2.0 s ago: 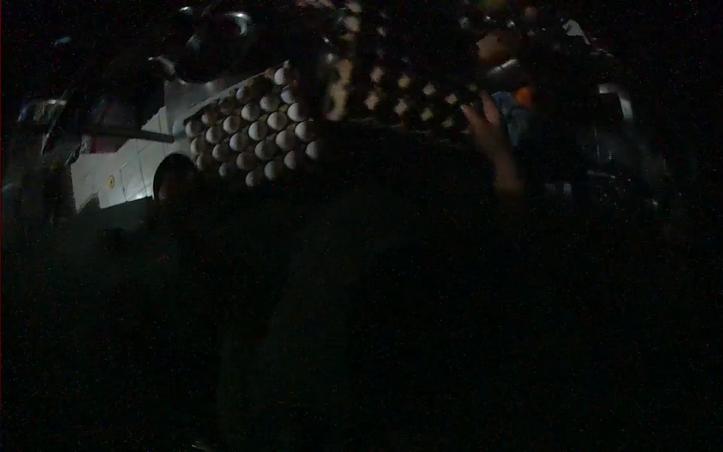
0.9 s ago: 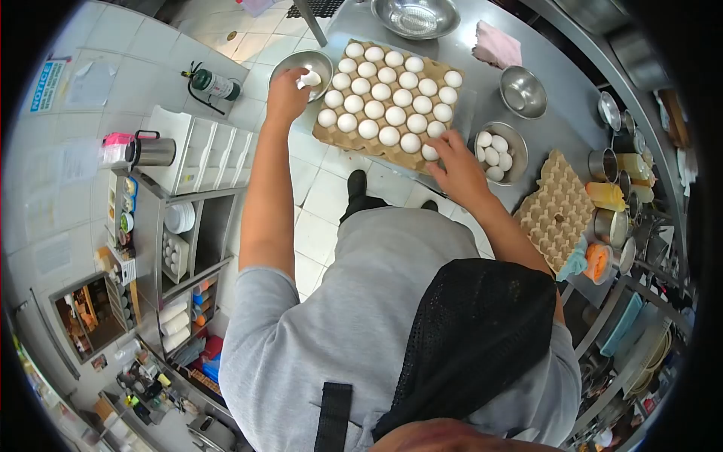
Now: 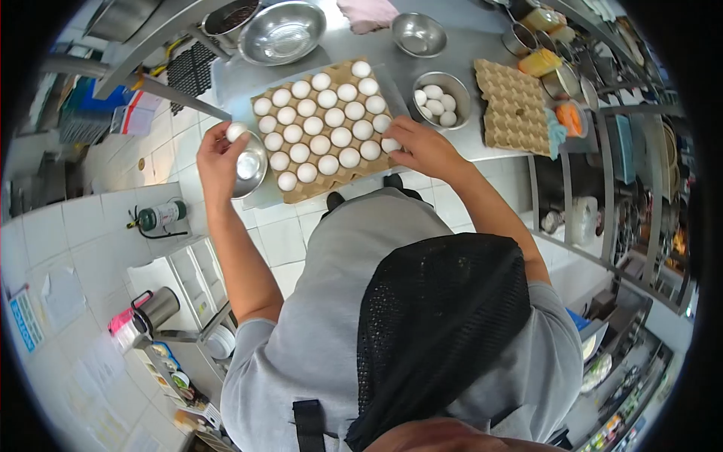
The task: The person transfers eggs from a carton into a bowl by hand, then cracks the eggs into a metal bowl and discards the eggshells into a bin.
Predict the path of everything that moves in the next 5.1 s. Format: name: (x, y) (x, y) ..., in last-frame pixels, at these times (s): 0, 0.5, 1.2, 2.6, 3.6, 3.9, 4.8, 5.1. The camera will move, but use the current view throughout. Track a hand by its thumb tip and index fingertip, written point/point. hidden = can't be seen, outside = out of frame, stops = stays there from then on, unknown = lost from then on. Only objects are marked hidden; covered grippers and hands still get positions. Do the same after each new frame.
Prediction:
white egg: (236, 133) (253, 143) (258, 176) (268, 188) hidden hidden hidden hidden
white egg: (391, 145) (441, 107) hidden hidden hidden hidden hidden hidden
white egg: (382, 123) (382, 123) (382, 124) (432, 95) hidden hidden hidden hidden
white egg: hidden hidden hidden hidden hidden hidden (331, 72) (436, 96)
left hand: (244, 132)/(232, 122) (261, 139)/(249, 134) (266, 166)/(262, 156) (288, 187)/(278, 172) (436, 110)/(434, 102) (406, 96)/(398, 88) (335, 76)/(321, 65) (438, 104)/(432, 90)
right hand: (398, 150)/(388, 134) (441, 108)/(437, 98) (388, 130)/(376, 118) (429, 96)/(431, 83) (452, 91)/(450, 76) (422, 78)/(419, 64) (434, 85)/(436, 72) (459, 70)/(461, 64)

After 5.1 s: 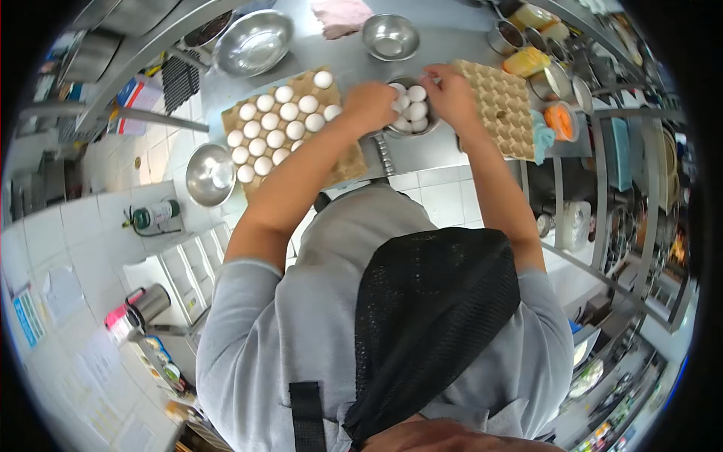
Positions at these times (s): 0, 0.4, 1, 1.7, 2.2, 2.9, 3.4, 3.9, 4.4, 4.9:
small steel pot of eggs: (410, 106) (410, 106) (410, 106) (410, 106) (410, 106) (413, 108) (580, 150) (594, 147) (591, 132) (589, 134)
white egg: (323, 79) (322, 79) (428, 100) hidden hidden hidden hidden hidden hidden hidden
white egg: (332, 113) (332, 113) (332, 113) (334, 115) (409, 110) hidden hidden hidden hidden hidden
white egg: hidden (276, 84) (284, 85) (313, 121) (331, 111) (382, 70) (330, 83) (476, 78) (446, 115) (346, 204)
left hand: (399, 113)/(394, 97) (291, 83)/(284, 76) (292, 92)/(282, 81) (321, 121)/(316, 111) (331, 118)/(326, 107) (403, 77)/(394, 64) (360, 78)/(352, 78) (494, 78)/(484, 73) (465, 102)/(453, 102) (368, 183)/(358, 182)
right hand: (420, 75)/(424, 68) (326, 84)/(316, 69) (429, 104)/(425, 89) (343, 113)/(332, 96) (415, 113)/(415, 94) (434, 121)/(441, 123) (581, 174)/(583, 174) (596, 157)/(596, 159) (604, 143)/(598, 142) (542, 82)/(537, 80)

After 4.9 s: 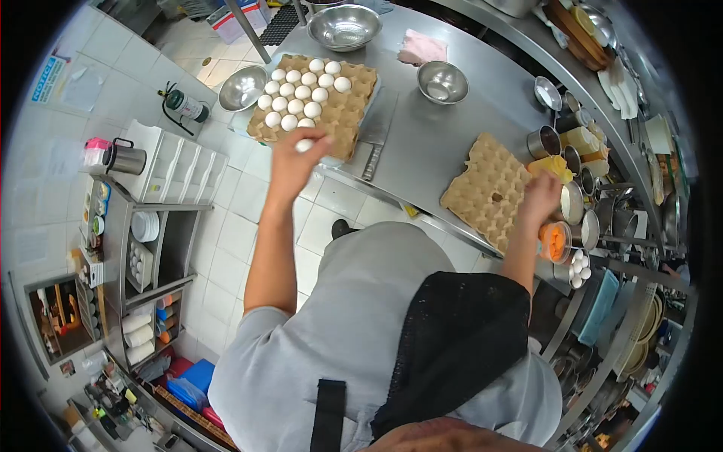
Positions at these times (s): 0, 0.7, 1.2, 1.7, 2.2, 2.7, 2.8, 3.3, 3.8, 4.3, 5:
white egg: (305, 145) (224, 149) (224, 155) (223, 160) (223, 166) (260, 148) (266, 140) (261, 96) (237, 70) (238, 72) (250, 80)
left hand: (330, 138)/(325, 138) (240, 136)/(241, 139) unknown

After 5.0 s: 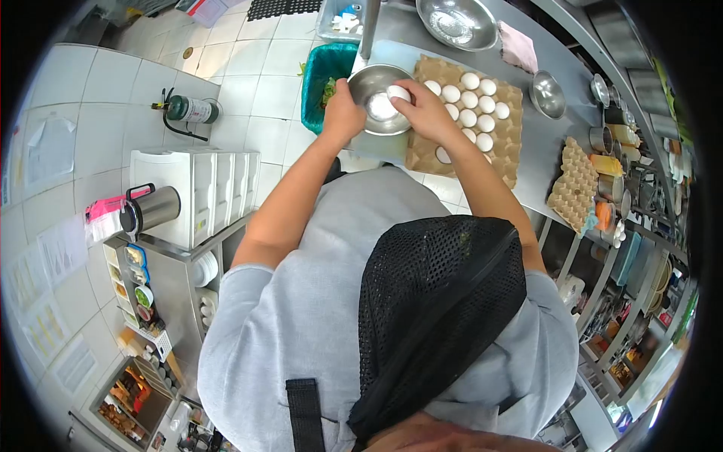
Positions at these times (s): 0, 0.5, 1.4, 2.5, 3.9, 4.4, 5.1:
white egg: (398, 95) (390, 86) (386, 85) (383, 89) (387, 85) (370, 69) (331, 81)
left hand: (355, 102)/(345, 80) (348, 91)/(338, 66) (385, 92)/(386, 81) (374, 90)/(382, 80) (370, 85)/(382, 82) (369, 73)/(375, 55) (324, 77)/(316, 67)
right hand: (392, 97)/(394, 84) (388, 88)/(388, 76) (392, 89)/(388, 80) (390, 94)/(388, 80) (398, 96)/(386, 78) (382, 76)/(383, 55) (422, 108)/(420, 83)

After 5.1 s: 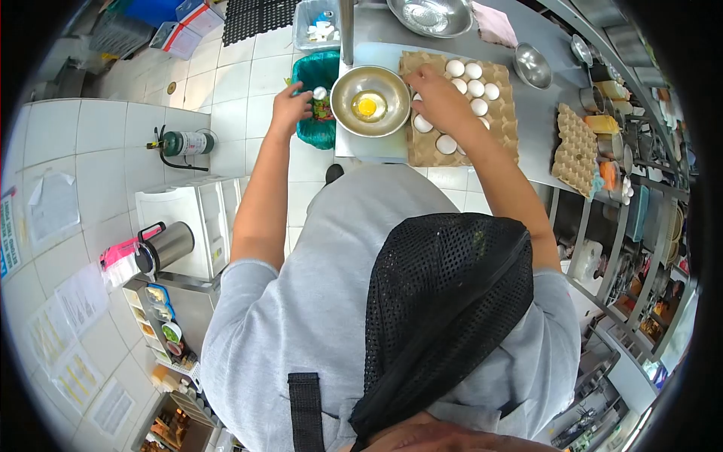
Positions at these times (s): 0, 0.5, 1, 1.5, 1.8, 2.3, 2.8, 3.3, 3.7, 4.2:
white egg: hidden (391, 25) (375, 53) (357, 93) (349, 57) (316, 92) hidden hidden hidden hidden
white egg: hidden (419, 83) (419, 83) (419, 83) (418, 72) (416, 53) (414, 33) (378, 16) (358, 85) (332, 33)
left hand: (312, 90)/(302, 81) (340, 95)/(333, 101) (327, 91)/(327, 100) (327, 92)/(328, 100) (310, 96)/(314, 104) (295, 102)/(300, 109) (309, 94)/(314, 102) (271, 120)/(278, 125) (283, 113)/(289, 119) (278, 115)/(285, 120)
right hand: (414, 104)/(407, 79) (393, 9)/(383, 21) (375, 34)/(369, 45) (348, 97)/(357, 85) (335, 61)/(339, 42) (405, 72)/(401, 58) (413, 24)/(406, 24) (372, 3)/(366, 17) (353, 93)/(358, 79) (321, 48)/(325, 19)

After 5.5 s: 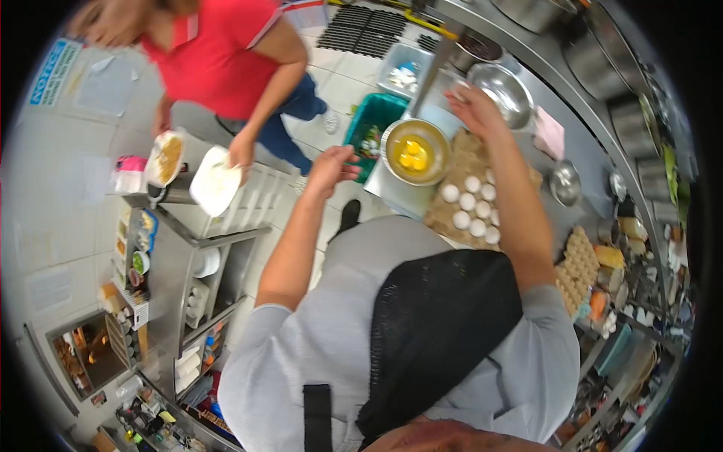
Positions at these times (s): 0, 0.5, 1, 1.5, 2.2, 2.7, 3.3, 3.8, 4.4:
white egg: (458, 93) (448, 102) (413, 145) (389, 78) hidden hidden hidden hidden hidden
white egg: (498, 158) (498, 158) (498, 158) (498, 158) (500, 133) (450, 80) (414, 143) (401, 82) hidden
white egg: (492, 175) (492, 175) (492, 175) (492, 175) (492, 175) (492, 175) (492, 175) (473, 147) (448, 115)
left hand: (350, 145)/(352, 150) (360, 150)/(363, 157) (383, 130)/(387, 143) (362, 126)/(366, 138) (378, 126)/(378, 133) (352, 125)/(353, 132) (351, 132)/(352, 139) (342, 134)/(344, 140) (340, 133)/(342, 140)
right hand: (462, 82)/(455, 80) (451, 91)/(438, 94) (411, 149)/(414, 135) (382, 89)/(392, 63) (502, 136)/(500, 122) (456, 68)/(445, 79) (408, 148)/(417, 134) (393, 91)/(402, 68) (440, 118)/(448, 102)

